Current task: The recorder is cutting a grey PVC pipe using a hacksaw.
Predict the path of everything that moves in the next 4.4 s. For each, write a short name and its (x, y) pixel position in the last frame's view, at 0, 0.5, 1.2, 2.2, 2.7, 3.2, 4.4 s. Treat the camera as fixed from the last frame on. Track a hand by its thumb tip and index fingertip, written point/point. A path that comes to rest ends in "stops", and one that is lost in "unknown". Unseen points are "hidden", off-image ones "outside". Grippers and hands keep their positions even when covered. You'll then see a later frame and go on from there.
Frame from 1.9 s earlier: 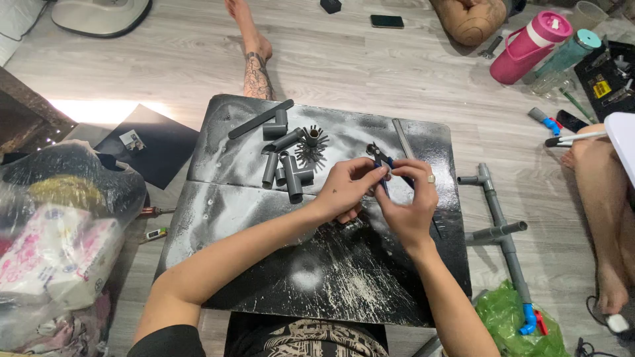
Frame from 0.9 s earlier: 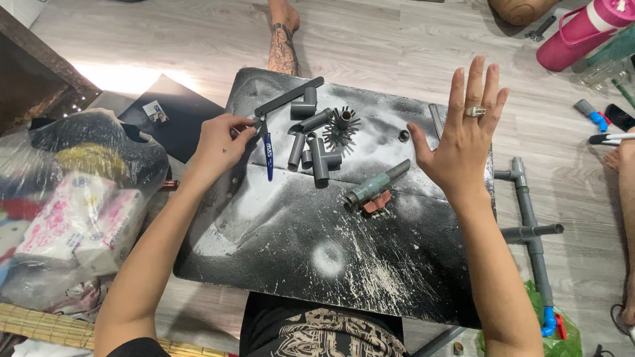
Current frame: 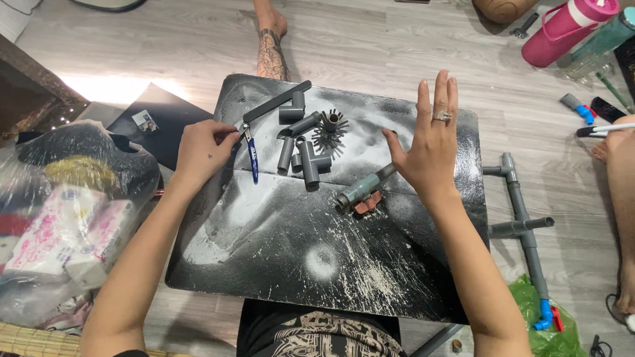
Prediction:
grey PVC pipe with red-handled valve: (364, 188) (364, 188) (364, 188) (364, 188) (391, 177) (387, 168) (392, 173)
hacksaw blade: hidden hidden hidden hidden (445, 169) (444, 150) (440, 147)
left hand: (237, 135)/(235, 130) (245, 121)/(248, 110) (350, 161)/(360, 152) (384, 154)/(401, 142) (386, 177)/(377, 160) (371, 182)/(369, 173) (369, 186)/(397, 169)
right hand: (386, 130)/(424, 82) (388, 133)/(420, 88) (397, 129)/(428, 84) (412, 126)/(438, 85) (450, 219)/(459, 214) (447, 192)/(455, 183) (445, 181)/(450, 175)

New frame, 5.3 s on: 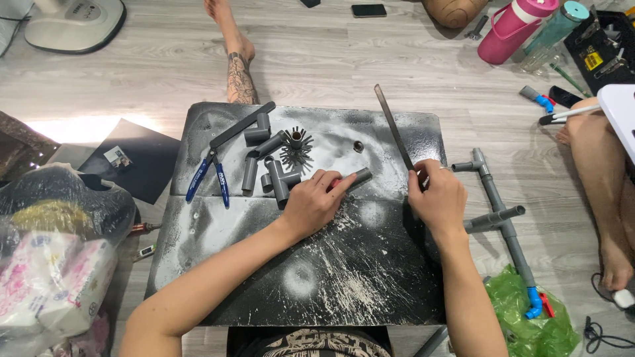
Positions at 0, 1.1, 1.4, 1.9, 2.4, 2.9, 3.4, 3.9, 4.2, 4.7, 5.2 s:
hacksaw blade: (398, 139) (388, 142) (389, 143) (398, 153) (397, 153) (397, 153) (396, 153) (396, 153) (396, 152) (381, 152) (359, 165)
right hand: (412, 172)/(419, 169) (406, 175)/(410, 174) (407, 175)/(411, 174) (413, 183)/(417, 181) (411, 183)/(415, 181) (410, 184)/(416, 182) (409, 185)/(415, 182) (409, 183)/(415, 182) (408, 184)/(415, 181) (398, 182)/(404, 178) (380, 195)/(383, 185)

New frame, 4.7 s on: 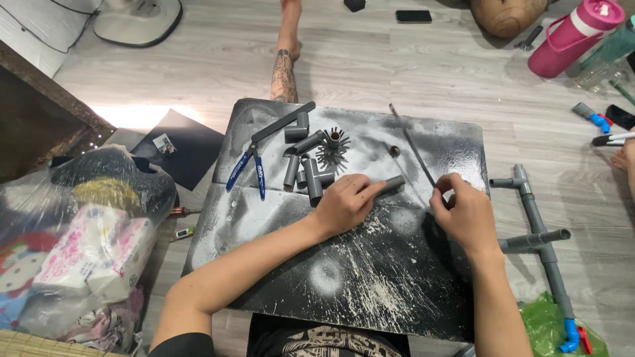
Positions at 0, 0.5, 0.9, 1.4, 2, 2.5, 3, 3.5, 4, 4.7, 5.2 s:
hacksaw blade: (419, 157) (395, 168) (394, 169) (387, 173) (385, 174) (400, 171) (386, 175) stops
left hand: (371, 195)/(383, 181) (370, 194)/(380, 179) (370, 197)/(381, 182) (372, 197)/(375, 188) stops
right hand: (434, 188)/(441, 185) (414, 200)/(418, 190) (415, 202)/(418, 190) (410, 200)/(417, 188) (402, 211)/(405, 190) (411, 205)/(417, 185) (402, 211)/(404, 189) (409, 207)/(412, 186) (407, 211)/(409, 187) (407, 214)/(401, 193) (414, 218)/(407, 199)

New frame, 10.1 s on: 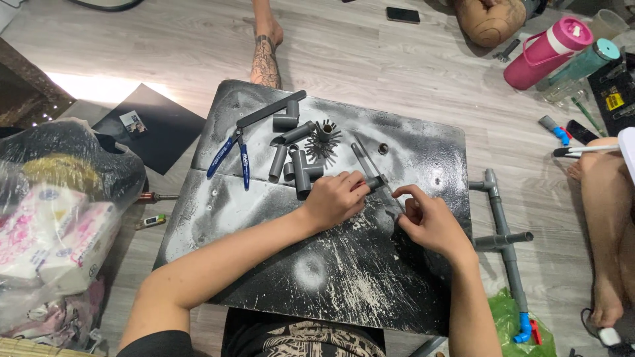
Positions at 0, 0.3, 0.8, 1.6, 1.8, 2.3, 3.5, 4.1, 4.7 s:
hacksaw blade: (381, 177) (381, 176) (382, 177) (383, 178) (382, 178) (382, 177) (399, 164) (437, 168) (398, 178)
right hand: (402, 217)/(395, 196) (402, 218)/(395, 197) (404, 217)/(396, 196) (403, 215)/(397, 194) (404, 215)/(396, 195) (403, 215)/(396, 195) (409, 198)/(408, 181) (436, 192)/(440, 180) (412, 201)/(410, 175)

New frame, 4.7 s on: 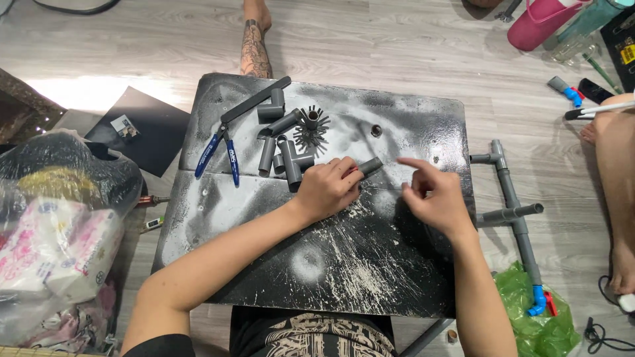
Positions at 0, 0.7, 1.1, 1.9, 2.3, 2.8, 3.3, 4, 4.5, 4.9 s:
hacksaw blade: (393, 159) (384, 169) (383, 170) (382, 170) (383, 170) (382, 164) (381, 164) (383, 164) stops
right hand: (409, 182)/(405, 155) (407, 201)/(389, 173) (407, 201)/(387, 174) (405, 201)/(386, 173) (406, 200)/(386, 172) (407, 200)/(389, 171) (406, 198)/(388, 170) (408, 199)/(390, 170) (407, 198)/(391, 170) (417, 203)/(396, 174)

